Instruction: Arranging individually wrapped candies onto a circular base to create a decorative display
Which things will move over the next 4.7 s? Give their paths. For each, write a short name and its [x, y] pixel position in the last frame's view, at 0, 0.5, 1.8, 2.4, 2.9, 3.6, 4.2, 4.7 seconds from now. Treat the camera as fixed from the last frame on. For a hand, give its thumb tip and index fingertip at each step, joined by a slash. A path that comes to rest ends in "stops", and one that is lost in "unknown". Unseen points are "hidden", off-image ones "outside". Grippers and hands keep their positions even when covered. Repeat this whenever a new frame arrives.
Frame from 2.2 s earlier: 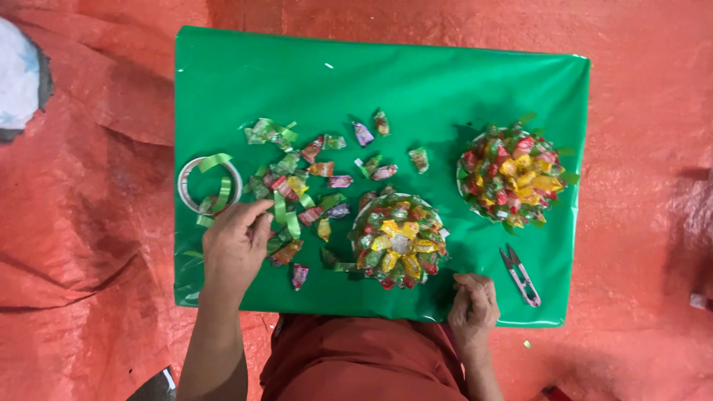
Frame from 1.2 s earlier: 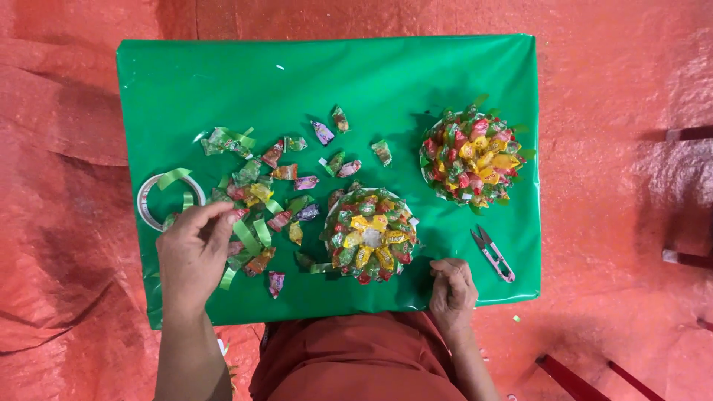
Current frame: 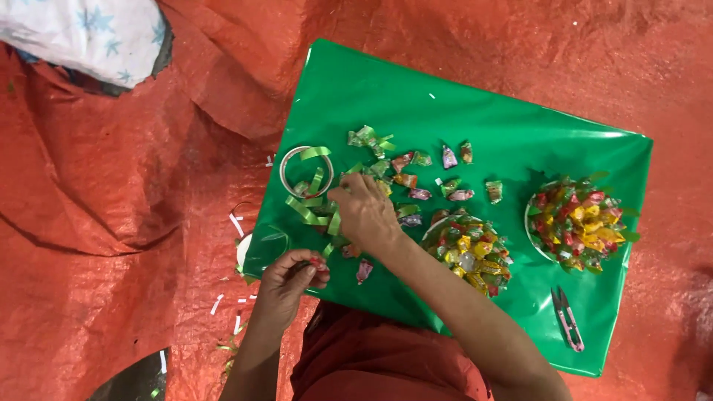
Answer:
red wrapped candy: [319, 266] [372, 259] [466, 248] stops
left hand: [313, 266]/[316, 258] [373, 265]/[367, 234] [458, 258]/[467, 215] [448, 266]/[471, 215] [394, 211]/[390, 203] [289, 189]/[306, 182] [304, 176]/[310, 170] [303, 190]/[297, 184]
right hand: [340, 195]/[334, 200] [375, 257]/[370, 243] [464, 248]/[473, 249] [465, 246]/[469, 242] [499, 263]/[499, 247] [499, 283]/[494, 269] [504, 292]/[493, 278] [509, 301]/[496, 282]

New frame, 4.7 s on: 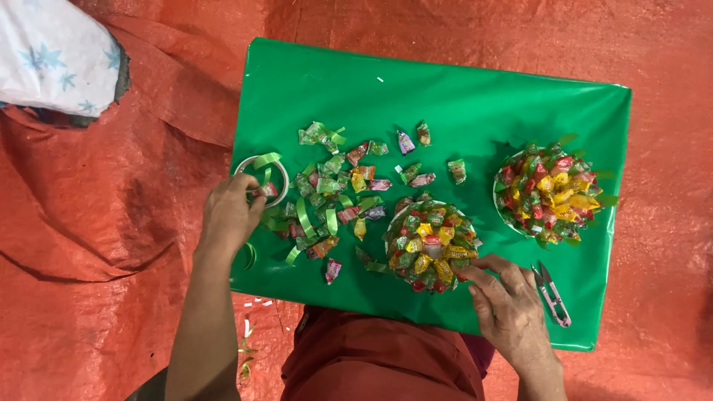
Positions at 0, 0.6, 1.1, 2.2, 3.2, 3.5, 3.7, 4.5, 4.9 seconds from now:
round candy display with green, yellow and red candies: [431, 245] [431, 245] [431, 245] [437, 246] [445, 251] stops
red wrapped candy: [266, 190] [290, 232] hidden [493, 281] [453, 261] [453, 255] [451, 258] hidden hidden
left hand: [263, 196]/[257, 191] [281, 244]/[274, 211] [409, 338]/[425, 318] [404, 219]/[396, 201] [445, 260]/[444, 251] [443, 255]/[445, 250] [433, 243]/[438, 234] [436, 246]/[463, 212] [433, 254]/[461, 208]
right hand: [474, 288]/[460, 269] [457, 299]/[450, 288] [413, 337]/[417, 322] [504, 285]/[502, 284] [463, 268]/[465, 264] [465, 258]/[468, 258] [463, 254]/[471, 259] [456, 245]/[463, 251] [454, 247]/[460, 248]

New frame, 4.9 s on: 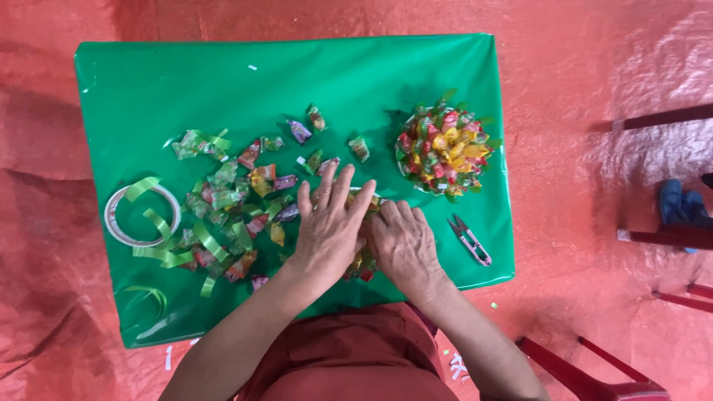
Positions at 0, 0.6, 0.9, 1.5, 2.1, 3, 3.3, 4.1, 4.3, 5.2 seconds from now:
orange wrapped candy: [241, 266] [241, 266] [241, 266] [241, 266] [241, 266] [266, 272] [348, 310] [424, 286] [420, 270] [399, 271]
left hand: [356, 239]/[370, 188] [356, 239]/[368, 184] [335, 227]/[342, 183] [254, 166]/[241, 155] [270, 186]/[269, 178] [262, 281]/[280, 257] [341, 317]/[365, 305] [291, 213]/[293, 185] [306, 205]/[305, 182] [333, 242]/[336, 221]
right hand: [372, 228]/[378, 227] [371, 230]/[377, 228] [401, 241]/[402, 229] [449, 262]/[444, 255] [441, 261]/[435, 255] [445, 271]/[438, 269] [388, 323]/[383, 299] [434, 286]/[426, 287] [428, 273]/[421, 273] [418, 274]/[410, 273]

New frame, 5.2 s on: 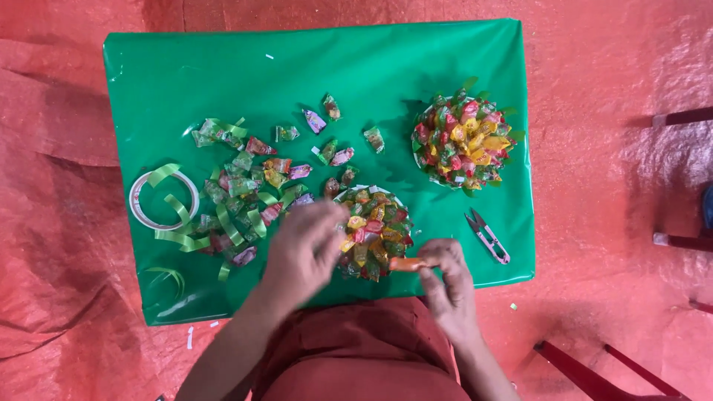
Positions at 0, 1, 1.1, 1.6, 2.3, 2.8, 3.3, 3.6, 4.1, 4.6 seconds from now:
orange wrapped candy: [407, 264] [422, 215] [417, 224] [379, 239] stops
left hand: [339, 231]/[343, 211] [315, 231]/[315, 212] [307, 238]/[311, 214] [366, 231]/[372, 217] [362, 229]/[386, 194] [363, 231]/[381, 191] [315, 214]/[310, 180] [227, 266]/[229, 255] [224, 250]/[223, 238] [221, 259]/[227, 249]
right hand: [426, 268]/[418, 267] [438, 220]/[433, 225] [433, 229]/[428, 229] [388, 249]/[391, 246] [384, 242]/[388, 243] [403, 250]/[408, 240] [451, 270]/[448, 261] [460, 272]/[455, 265] [450, 271]/[445, 265] [448, 280]/[440, 277]

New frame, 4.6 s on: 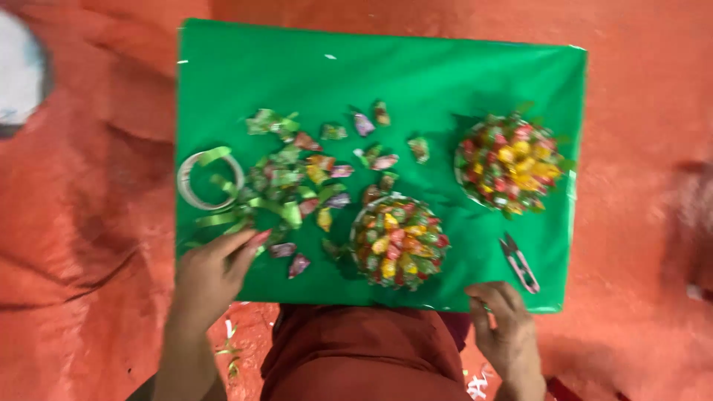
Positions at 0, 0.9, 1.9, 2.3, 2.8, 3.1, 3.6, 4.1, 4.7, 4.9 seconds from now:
red wrapped candy: [258, 238] [429, 274] [395, 249] hidden hidden hidden hidden hidden [402, 255] [402, 255]
left hand: [258, 244]/[264, 235] [385, 260]/[390, 254] [381, 253]/[382, 258] [379, 252]/[381, 256] [388, 258]/[393, 249] [387, 261]/[387, 256] [385, 260]/[387, 256] [380, 261]/[394, 248] [256, 221]/[255, 210] [258, 243]/[259, 236]
right hand: [474, 298]/[467, 294] [442, 279]/[446, 284] [404, 252]/[409, 259] [411, 253]/[409, 264] [406, 254]/[408, 254] [411, 253]/[407, 262] [413, 254]/[407, 259] [452, 266]/[449, 258] [468, 276]/[461, 269] [488, 272]/[482, 265]

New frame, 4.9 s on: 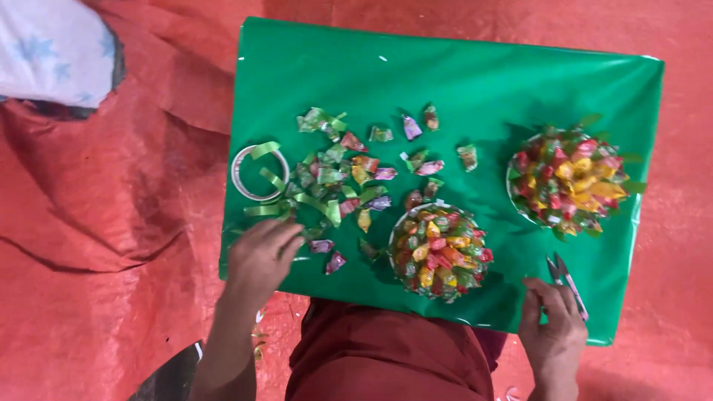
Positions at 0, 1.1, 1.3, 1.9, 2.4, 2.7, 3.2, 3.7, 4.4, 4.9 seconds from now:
pinkish-red wrapped candy: [349, 206] [339, 216] [349, 233] [278, 245] [321, 249] [424, 255] [452, 242] [451, 246] [451, 249] [449, 257]
left hand: [300, 234]/[302, 227] [341, 224]/[344, 203] [351, 242]/[362, 225] [279, 255]/[276, 239] [320, 255]/[322, 243] [421, 260]/[424, 251] [449, 248]/[449, 244] [452, 250]/[447, 248] [443, 256]/[449, 244] [445, 252]/[447, 246]
right hand: [532, 290]/[526, 281] [513, 287]/[503, 280] [394, 266]/[404, 236] [332, 186]/[321, 190] [377, 177]/[356, 169] [500, 237]/[490, 217] [530, 272]/[520, 253] [529, 272]/[519, 253] [483, 277]/[472, 262] [454, 276]/[448, 271]

